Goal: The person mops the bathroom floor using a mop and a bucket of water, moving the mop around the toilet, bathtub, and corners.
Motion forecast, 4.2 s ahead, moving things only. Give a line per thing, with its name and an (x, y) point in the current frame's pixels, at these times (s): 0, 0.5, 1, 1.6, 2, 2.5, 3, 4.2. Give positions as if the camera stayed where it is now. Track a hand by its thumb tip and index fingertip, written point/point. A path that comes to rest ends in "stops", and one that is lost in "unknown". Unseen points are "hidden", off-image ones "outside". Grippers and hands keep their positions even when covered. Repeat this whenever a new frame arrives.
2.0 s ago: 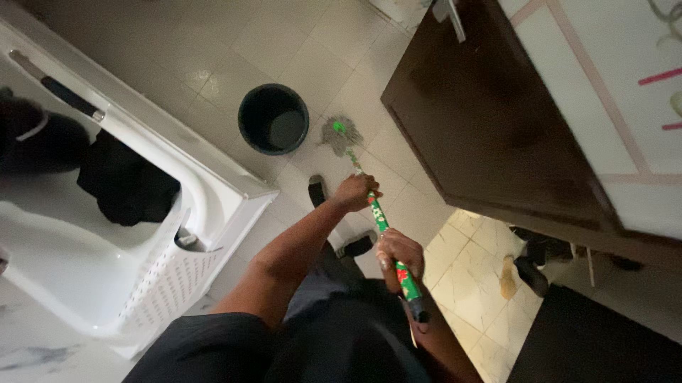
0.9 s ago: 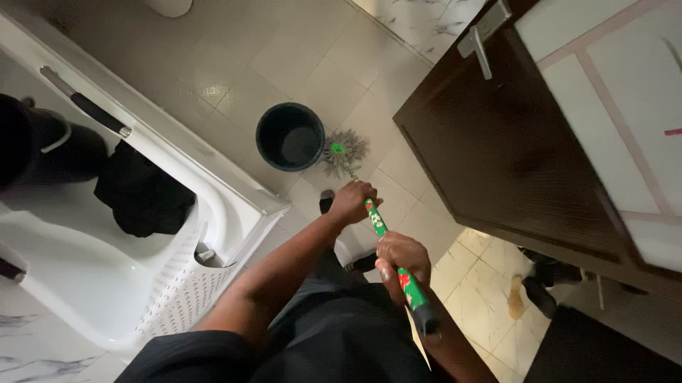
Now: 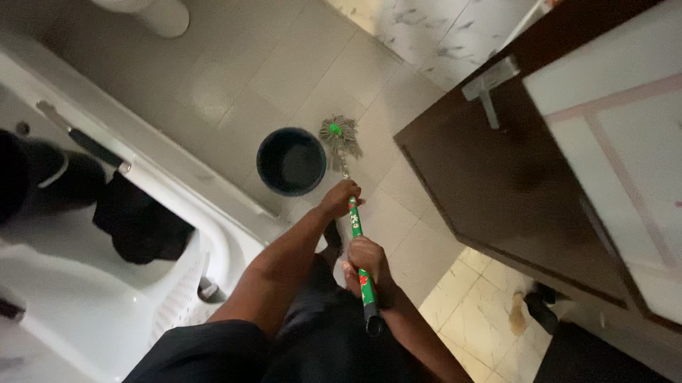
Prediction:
string mop with green patterned handle: (352, 202) (340, 174) (327, 165) (335, 117) (335, 109) (329, 92) (319, 69) outside
left hand: (362, 203)/(354, 199) (352, 178)/(343, 174) (347, 175)/(336, 174) (352, 126)/(345, 129) (349, 117)/(341, 119) (342, 100)/(335, 103) (333, 82)/(328, 80) outside
right hand: (343, 262)/(361, 268) (323, 220)/(342, 224) (309, 203)/(318, 203) (328, 140)/(340, 144) (340, 139)/(354, 136) (335, 113)/(347, 109) (317, 84)/(325, 77) outside

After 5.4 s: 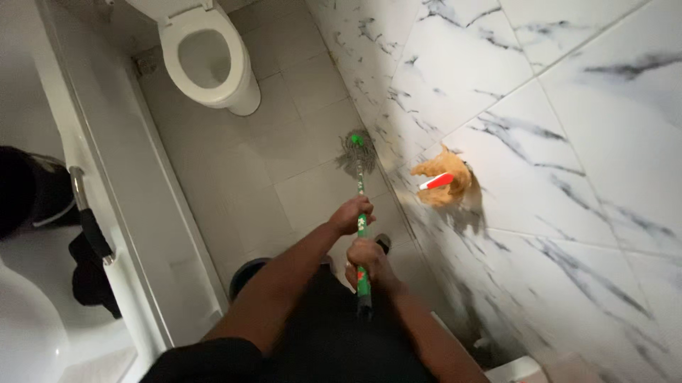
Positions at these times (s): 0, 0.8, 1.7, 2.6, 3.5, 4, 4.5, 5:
string mop with green patterned handle: (362, 217) (388, 204) (366, 167) (349, 149) (285, 139) (280, 111) (277, 89) (268, 70)
left hand: (374, 219)/(364, 216) (393, 205)/(385, 202) (374, 169)/(367, 167) (360, 158)/(354, 153) (300, 140)/(294, 141) (296, 118)/(289, 118) (290, 95)/(284, 95) (280, 75)/(277, 78)
right hand: (347, 261)/(357, 264) (391, 247)/(404, 244) (362, 191)/(371, 194) (341, 164)/(352, 168) (278, 163)/(290, 166) (273, 128)/(287, 125) (272, 107)/(282, 102) (263, 94)/(273, 86)

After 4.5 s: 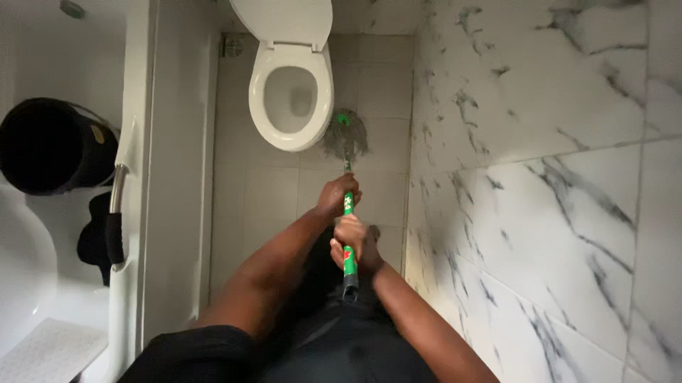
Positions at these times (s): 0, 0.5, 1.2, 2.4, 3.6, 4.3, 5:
string mop with green patterned handle: (348, 201) (349, 181) (347, 133) (358, 137) (329, 220) (244, 253) (220, 230)
left hand: (359, 194)/(352, 192) (359, 176)/(354, 178) (358, 134)/(352, 132) (368, 142)/(368, 138) (339, 219)/(338, 213) (267, 240)/(267, 239) (249, 221)/(244, 215)
right hand: (335, 241)/(346, 244) (332, 221)/(345, 221) (332, 163)/(345, 159) (341, 155)/(352, 163) (317, 258)/(333, 253) (210, 310)/(224, 303) (184, 273)/(192, 276)

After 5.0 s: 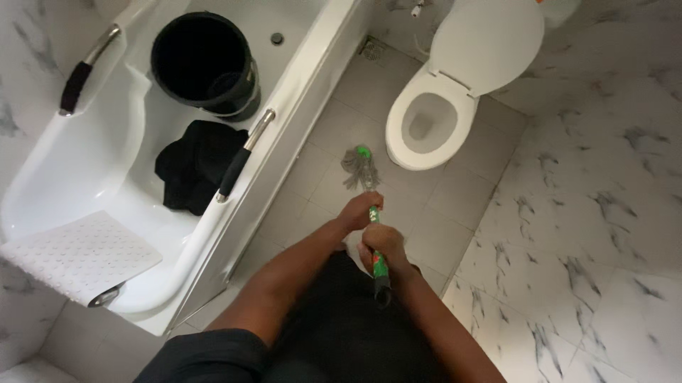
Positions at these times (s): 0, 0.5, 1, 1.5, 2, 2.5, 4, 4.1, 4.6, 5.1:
string mop with green patterned handle: (374, 215) (394, 178) (399, 151) (402, 137) (391, 136) (357, 138) (324, 90) (331, 80) (356, 65) (356, 55)
left hand: (375, 214)/(378, 208) (401, 177)/(400, 172) (398, 155)/(399, 152) (402, 138)/(400, 139) (385, 143)/(388, 139) (360, 147)/(358, 144) (334, 111)/(332, 102) (342, 99)/(340, 89) (354, 96)/(357, 88) (362, 75)/(363, 67)
right hand: (361, 243)/(373, 250) (387, 195)/(395, 201) (399, 160)/(405, 167) (403, 151)/(414, 153) (394, 152)/(404, 150) (349, 153)/(355, 150) (287, 99)/(303, 95) (302, 90)/(312, 87) (342, 61)/(351, 50) (342, 61)/(352, 50)

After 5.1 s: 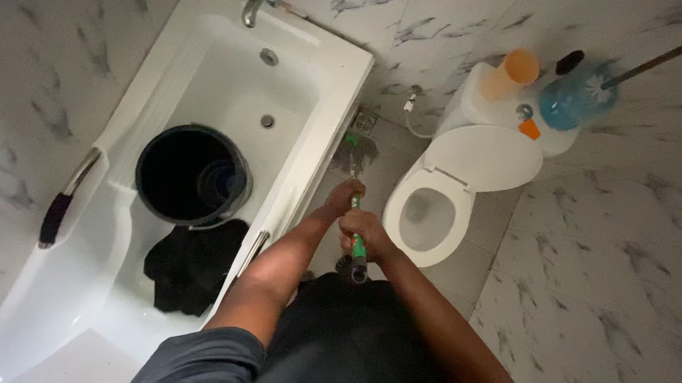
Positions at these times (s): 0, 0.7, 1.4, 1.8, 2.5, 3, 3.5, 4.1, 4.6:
string mop with green patterned handle: (355, 201) (327, 273) (363, 265) (363, 300) outside outside (317, 365) outside outside
left hand: (360, 199)/(361, 193) (336, 255)/(336, 249) (372, 243)/(363, 247) (368, 266)/(359, 273) (366, 334)/(358, 341) (337, 348)/(330, 354) (319, 324)/(319, 333) (288, 342)/(291, 350) (273, 351)/(276, 361)
right hand: (343, 238)/(353, 232) (310, 316)/(321, 310) (373, 307)/(379, 307) (373, 355)/(380, 348) outside outside outside outside outside

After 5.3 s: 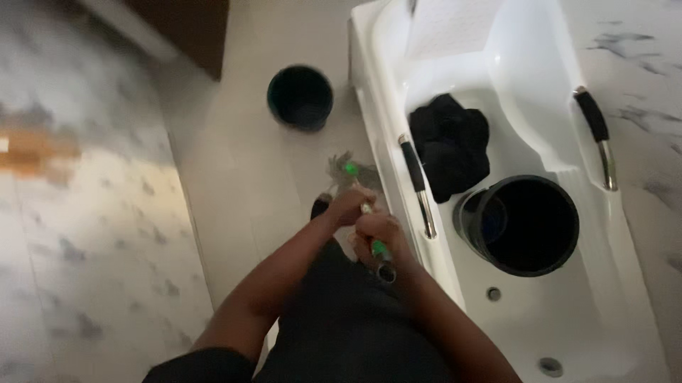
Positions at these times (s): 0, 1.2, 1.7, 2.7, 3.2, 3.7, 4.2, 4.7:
string mop with green patterned handle: (367, 210) (285, 221) (245, 193) (217, 200) (206, 178) (208, 160) (200, 158) (193, 173)
left hand: (379, 209)/(368, 207) (306, 208)/(295, 218) (265, 179)/(257, 186) (245, 190)/(236, 194) (229, 166)/(222, 175) (230, 155)/(223, 164) (222, 155)/(213, 161) (206, 160)/(197, 170)
right hand: (354, 235)/(370, 241) (275, 254)/(292, 253) (236, 214)/(246, 214) (195, 231)/(210, 225) (188, 204)/(197, 204) (193, 176)/(208, 175) (192, 180)/(202, 175) (212, 204)/(210, 193)

